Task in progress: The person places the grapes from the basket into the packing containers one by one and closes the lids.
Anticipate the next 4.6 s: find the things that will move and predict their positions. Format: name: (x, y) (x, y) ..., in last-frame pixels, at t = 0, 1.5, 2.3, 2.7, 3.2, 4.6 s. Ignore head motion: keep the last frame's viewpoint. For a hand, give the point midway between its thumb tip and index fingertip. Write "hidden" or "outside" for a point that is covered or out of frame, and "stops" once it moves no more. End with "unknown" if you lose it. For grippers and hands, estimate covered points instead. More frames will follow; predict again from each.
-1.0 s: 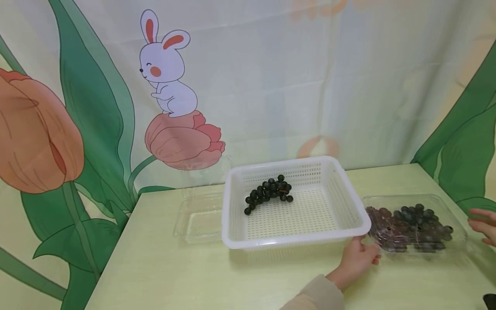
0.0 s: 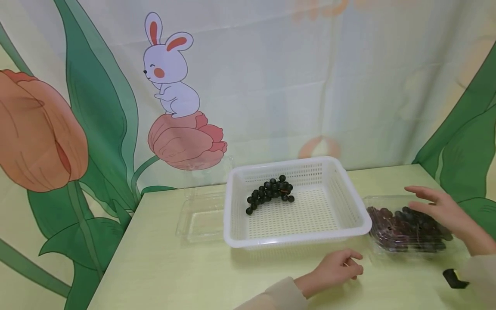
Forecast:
left hand: (345, 250) (303, 248) (302, 246) (300, 244) (295, 231) (272, 185)
right hand: (382, 189) (348, 191) (338, 192) stops

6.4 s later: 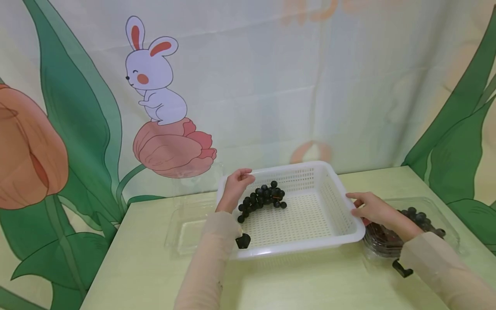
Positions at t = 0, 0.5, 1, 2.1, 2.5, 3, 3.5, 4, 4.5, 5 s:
bunch of dark grapes: (262, 197) (262, 197) (262, 197) (267, 197) (269, 200) stops
left hand: (247, 172) (246, 178) (251, 181) (256, 189) (259, 193) stops

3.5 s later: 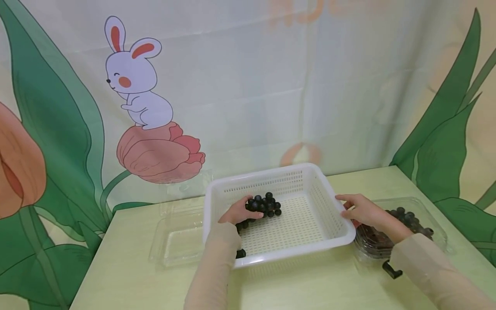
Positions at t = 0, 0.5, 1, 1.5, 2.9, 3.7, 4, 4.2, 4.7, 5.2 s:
bunch of dark grapes: (260, 207) (259, 208) (259, 210) (259, 209) (257, 192) (247, 184) (241, 184) (236, 183) (228, 187) (213, 191)
left hand: (252, 199) (253, 201) (254, 201) (253, 198) (254, 185) (244, 178) (240, 176) (235, 175) (226, 177) (212, 181)

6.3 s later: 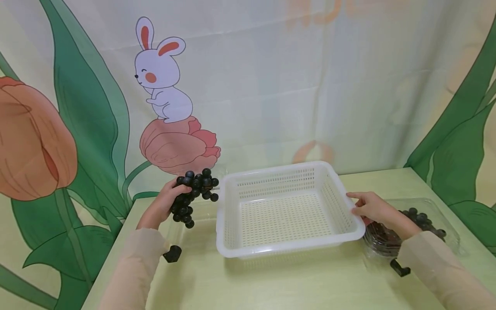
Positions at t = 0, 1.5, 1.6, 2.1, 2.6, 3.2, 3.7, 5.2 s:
bunch of dark grapes: (193, 191) (194, 221) (194, 221) (196, 227) stops
left hand: (192, 181) (195, 205) (196, 206) (198, 210) (199, 210) (198, 207) (198, 206) (187, 207)

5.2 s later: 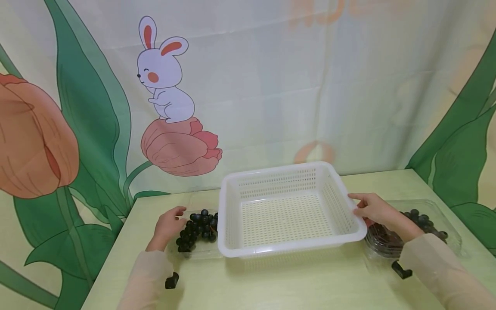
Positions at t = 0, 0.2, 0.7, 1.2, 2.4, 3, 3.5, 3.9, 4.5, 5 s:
bunch of dark grapes: (197, 228) (197, 228) (197, 228) (197, 228) (191, 240) (190, 244) (189, 247) stops
clear plastic clamshell container: (199, 230) (199, 230) (199, 230) (199, 231) (194, 241) (193, 245) (192, 248) stops
left hand: (188, 207) (188, 209) (182, 213) (178, 218) (170, 236) (168, 244) (167, 250) (168, 254) (164, 248) (156, 229)
right hand: (333, 198) (333, 198) (333, 198) (333, 198) (333, 198) (333, 198) (333, 198) (332, 197) (332, 195) (321, 192)

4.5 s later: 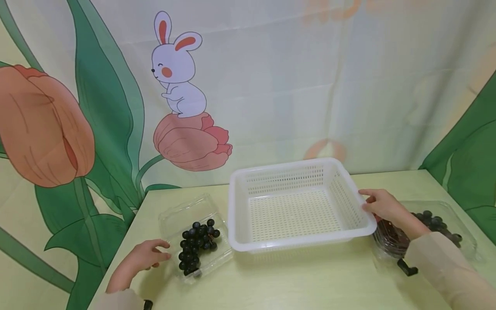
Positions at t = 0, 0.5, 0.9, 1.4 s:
left hand: (174, 241) (166, 221) (173, 216) (177, 217)
right hand: (341, 194) (330, 190) (312, 196) (294, 208)

